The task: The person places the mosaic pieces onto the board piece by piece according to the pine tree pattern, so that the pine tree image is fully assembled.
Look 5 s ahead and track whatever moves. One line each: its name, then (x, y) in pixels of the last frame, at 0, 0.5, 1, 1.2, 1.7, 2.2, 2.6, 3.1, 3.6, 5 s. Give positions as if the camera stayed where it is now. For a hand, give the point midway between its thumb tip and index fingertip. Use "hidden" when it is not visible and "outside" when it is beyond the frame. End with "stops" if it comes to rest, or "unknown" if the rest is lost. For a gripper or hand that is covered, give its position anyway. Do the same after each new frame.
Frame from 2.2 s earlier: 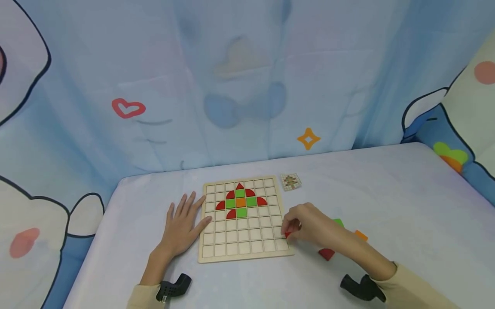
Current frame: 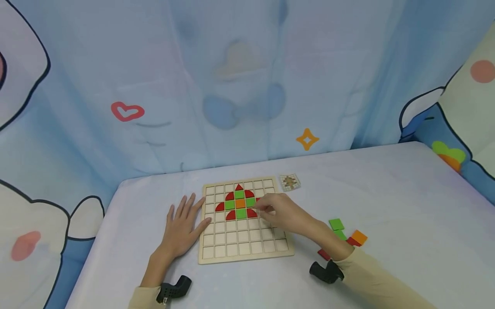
red quarter-circle tile: (324, 254) (324, 254) (323, 252) (323, 252) (327, 252) (311, 252) (268, 243) (248, 234) (227, 223) (220, 227)
right hand: (272, 211) (319, 248) (331, 255) (332, 255) (335, 256) (317, 255) (282, 246) (257, 236) (237, 221) (233, 225)

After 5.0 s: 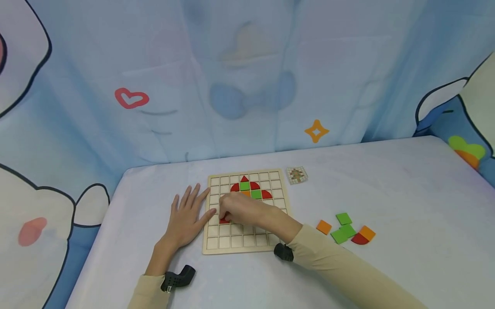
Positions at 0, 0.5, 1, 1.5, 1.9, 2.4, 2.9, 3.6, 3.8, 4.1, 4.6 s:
green square tile: (340, 236) (340, 236) (340, 236) (337, 235) (335, 234) (296, 227) (244, 215) (235, 217) stops
right hand: (238, 218) (261, 232) (335, 239) (343, 238) (342, 240) (306, 227) (255, 214) (244, 214) stops

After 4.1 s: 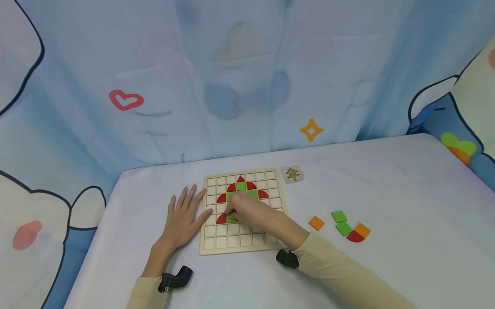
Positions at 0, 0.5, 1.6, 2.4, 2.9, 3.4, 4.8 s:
orange square tile: (316, 223) (316, 223) hidden (314, 223) (313, 224) (313, 224) (244, 217)
right hand: (242, 215) (243, 215) (262, 222) (321, 226) (322, 225) (323, 225) (254, 212)

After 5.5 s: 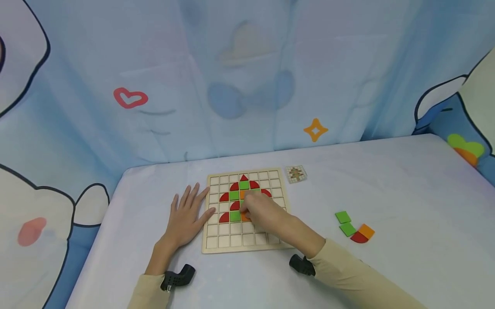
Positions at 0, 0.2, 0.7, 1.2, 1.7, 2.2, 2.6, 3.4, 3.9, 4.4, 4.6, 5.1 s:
green square tile: (343, 217) (343, 217) (343, 217) (343, 217) (343, 217) (337, 215) (339, 215) (262, 211) (258, 214) stops
right hand: (257, 213) (257, 213) (258, 213) (277, 222) (340, 218) (347, 215) (346, 215) (274, 207) (268, 208) (268, 211) stops

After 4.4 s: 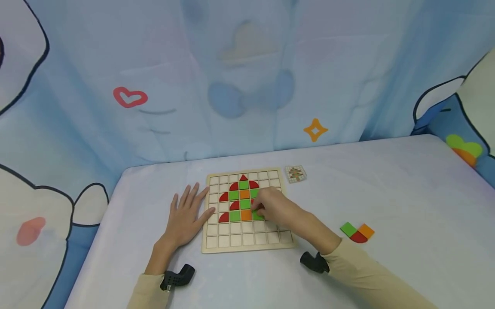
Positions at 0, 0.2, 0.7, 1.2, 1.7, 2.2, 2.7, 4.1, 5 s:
right hand: (268, 211) (269, 211) (269, 212) (302, 218) (357, 239) (361, 238) (357, 234) (363, 236) (365, 235)

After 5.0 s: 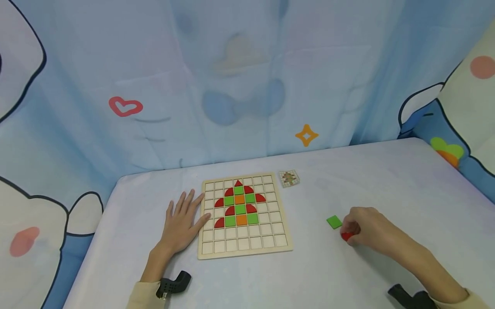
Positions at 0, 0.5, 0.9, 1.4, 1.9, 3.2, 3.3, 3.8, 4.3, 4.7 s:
red quarter-circle tile: (346, 236) (299, 224) (271, 218) (265, 214) (264, 216) stops
right hand: (356, 235) (310, 225) (281, 218) (276, 211) (274, 212) (273, 214) (273, 214) (280, 214) (335, 214) (344, 218)

